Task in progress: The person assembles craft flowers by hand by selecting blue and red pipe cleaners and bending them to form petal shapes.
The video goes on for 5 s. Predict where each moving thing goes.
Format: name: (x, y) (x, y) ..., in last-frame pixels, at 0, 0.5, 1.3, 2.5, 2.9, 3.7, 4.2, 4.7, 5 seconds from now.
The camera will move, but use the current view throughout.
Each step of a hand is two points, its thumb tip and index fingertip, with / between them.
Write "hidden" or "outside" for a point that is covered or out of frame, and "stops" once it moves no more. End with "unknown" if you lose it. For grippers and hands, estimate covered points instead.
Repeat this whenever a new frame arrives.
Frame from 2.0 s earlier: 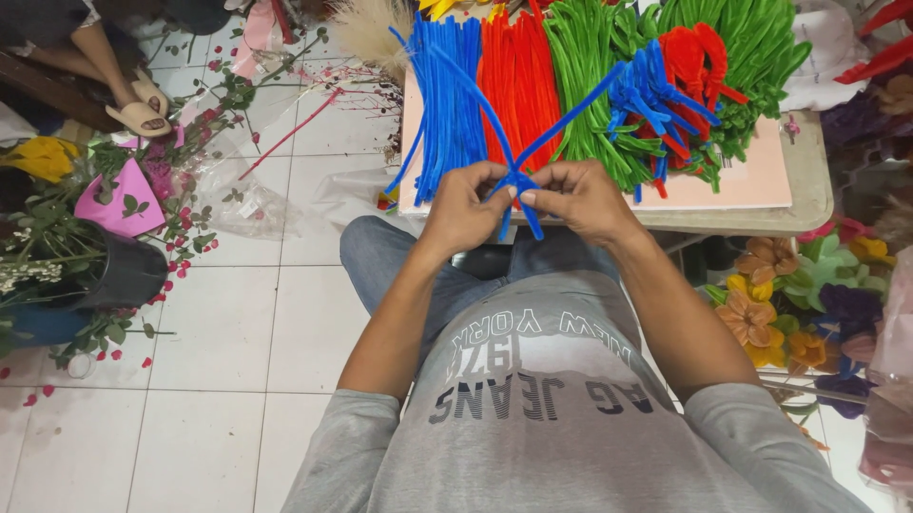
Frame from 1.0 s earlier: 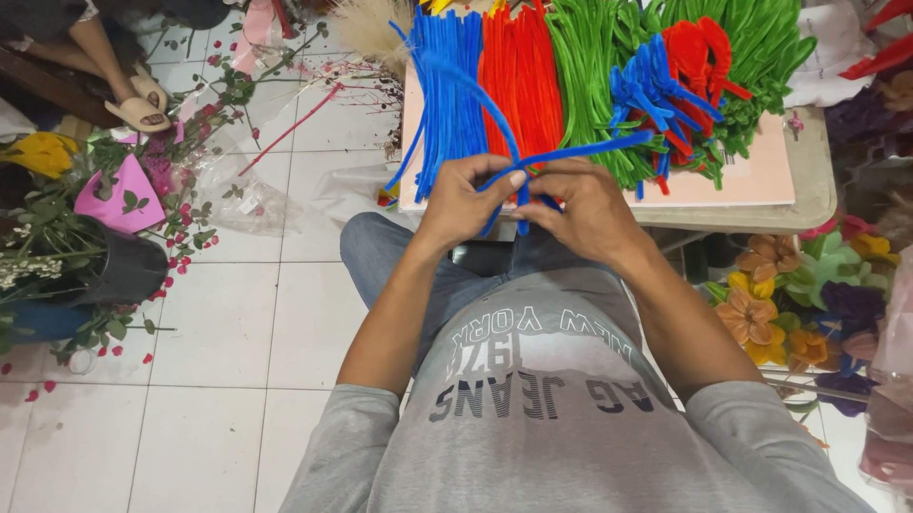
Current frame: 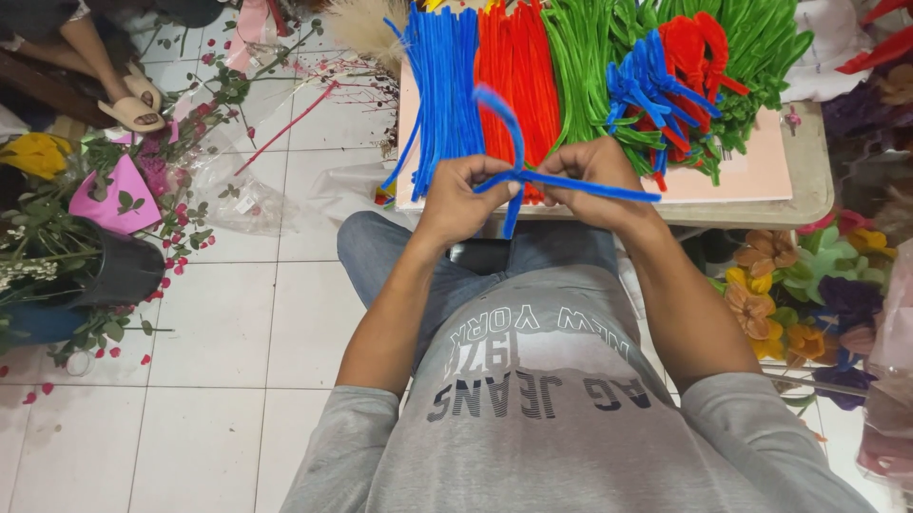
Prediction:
blue pipe cleaner petal: (518, 175) (522, 169) (525, 182) (532, 176) (534, 172) (528, 177) (526, 168) (523, 172) (517, 156)
left hand: (519, 187)/(517, 165) (516, 176)/(515, 162) (520, 190)/(528, 181) (515, 195)/(519, 193) (533, 198)/(530, 210) (534, 195)/(533, 219) (529, 171)/(528, 171) (521, 175)/(521, 182) (517, 157)/(520, 161)
right hand: (533, 187)/(533, 186) (542, 176)/(540, 173) (529, 180)/(531, 178) (523, 182)/(529, 174) (534, 150)/(541, 182) (524, 156)/(528, 188) (536, 188)/(530, 174) (545, 179)/(544, 182) (537, 174)/(534, 166)

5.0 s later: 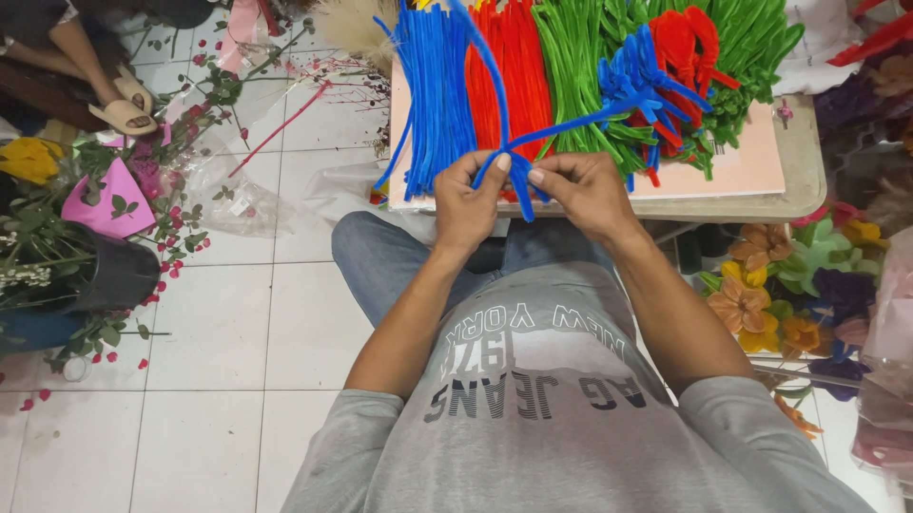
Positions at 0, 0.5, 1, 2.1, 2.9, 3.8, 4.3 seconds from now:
left hand: (509, 157)/(512, 160) (509, 154)/(513, 159) (496, 143)/(493, 175) (501, 140)/(498, 162) (517, 157)/(514, 174) (526, 170)/(516, 154) (515, 149)/(511, 152)
right hand: (530, 174)/(527, 165) (519, 182)/(524, 176) (496, 189)/(509, 185) (517, 187)/(516, 184) (507, 199)/(516, 195) (513, 180)/(513, 182) (518, 173)/(504, 183)

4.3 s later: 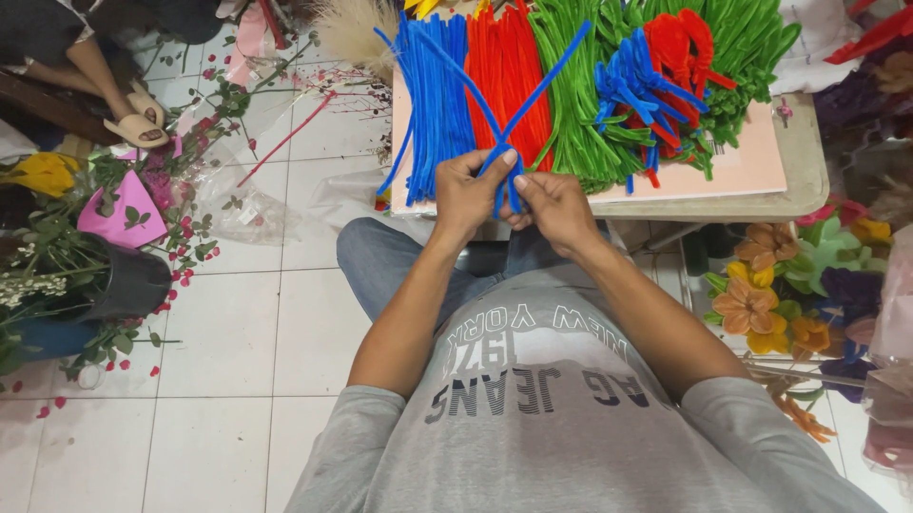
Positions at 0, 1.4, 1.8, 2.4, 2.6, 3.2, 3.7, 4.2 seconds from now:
left hand: (514, 155)/(510, 157) (516, 166)/(511, 170) (503, 160)/(509, 157) (519, 173)/(513, 175) (513, 169)/(510, 169) (510, 166)/(514, 170) (521, 151)/(522, 140) (513, 148)/(522, 152)
right hand: (518, 178)/(505, 188) (521, 183)/(509, 195) (523, 180)/(516, 196) (527, 183)/(520, 189) (530, 179)/(521, 185) (509, 185)/(500, 208) (513, 195)/(507, 222) (512, 196)/(507, 218)

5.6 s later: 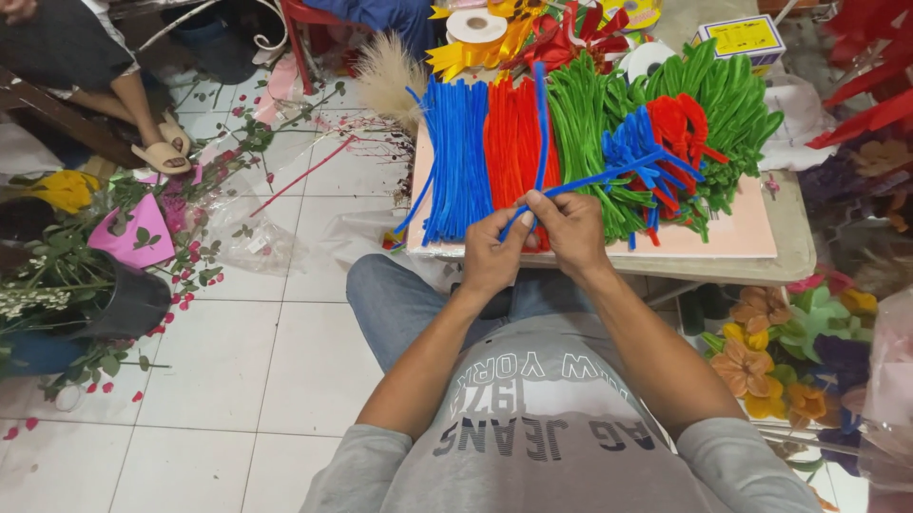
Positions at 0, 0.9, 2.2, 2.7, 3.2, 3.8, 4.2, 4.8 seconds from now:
blue pipe cleaner petal: (528, 209) (533, 223) (532, 219) (530, 225) (533, 227) (522, 224) (525, 226) (506, 237)
left hand: (528, 215)/(538, 223) (533, 226)/(545, 249) (537, 221)/(539, 257) (533, 222)/(539, 221) (538, 229)/(546, 230) (523, 223)/(534, 225) stops
right hand: (533, 190)/(529, 206) (533, 205)/(535, 215) (536, 205)/(533, 216) (530, 206)/(532, 222) (541, 198)/(536, 215) (543, 206)/(541, 220) (563, 206)/(548, 204) (523, 226)/(515, 215)

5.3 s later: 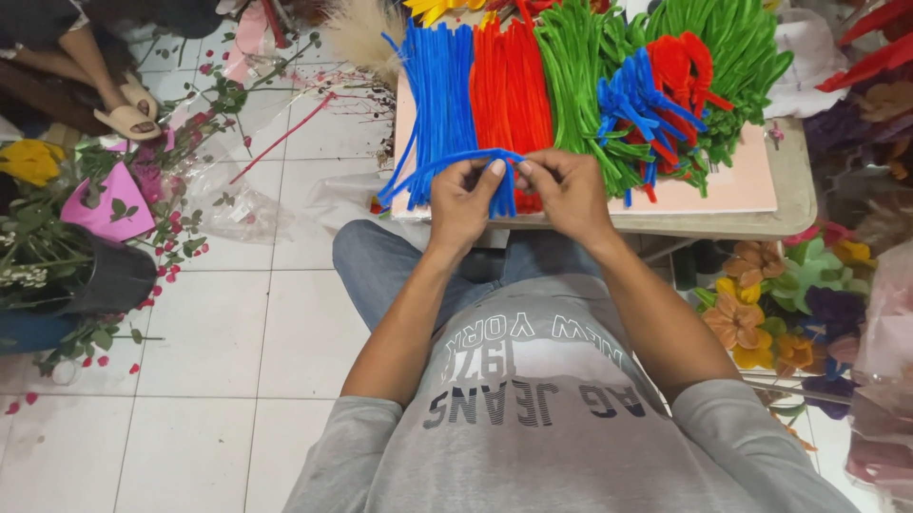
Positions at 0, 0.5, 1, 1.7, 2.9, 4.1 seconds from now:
left hand: (503, 161)/(505, 161) (505, 164)/(507, 162) (496, 157)/(496, 152) (497, 153)/(494, 152) (497, 168)/(500, 178) (512, 159)/(509, 193)
right hand: (524, 165)/(515, 163) (521, 176)/(523, 170) (515, 180)/(508, 179) (506, 188)/(500, 187) (512, 183)/(507, 194) (500, 194)/(490, 202)

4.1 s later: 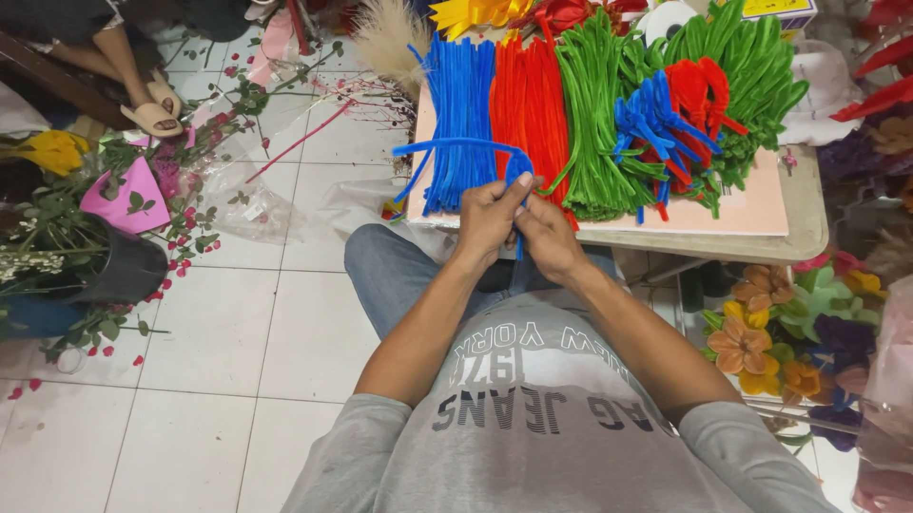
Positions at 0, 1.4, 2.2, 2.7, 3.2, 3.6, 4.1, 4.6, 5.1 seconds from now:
blue pipe cleaner petal: (518, 168) (531, 175) (536, 176) (530, 175) (514, 181) (519, 182) (514, 178) (510, 190) (512, 188)
left hand: (531, 173)/(525, 205) (510, 162)/(517, 154) (525, 193)/(526, 170) (534, 194)/(527, 174) (511, 168)/(511, 182) (523, 177)/(522, 191) (529, 178)/(519, 208) (505, 142)/(496, 181) (506, 152)/(501, 185)
right hand: (516, 206)/(506, 214) (530, 198)/(516, 218) (531, 192)/(521, 220) (527, 193)/(517, 219) (514, 208)/(505, 229) (525, 206)/(516, 232) (520, 206)/(512, 229) stops

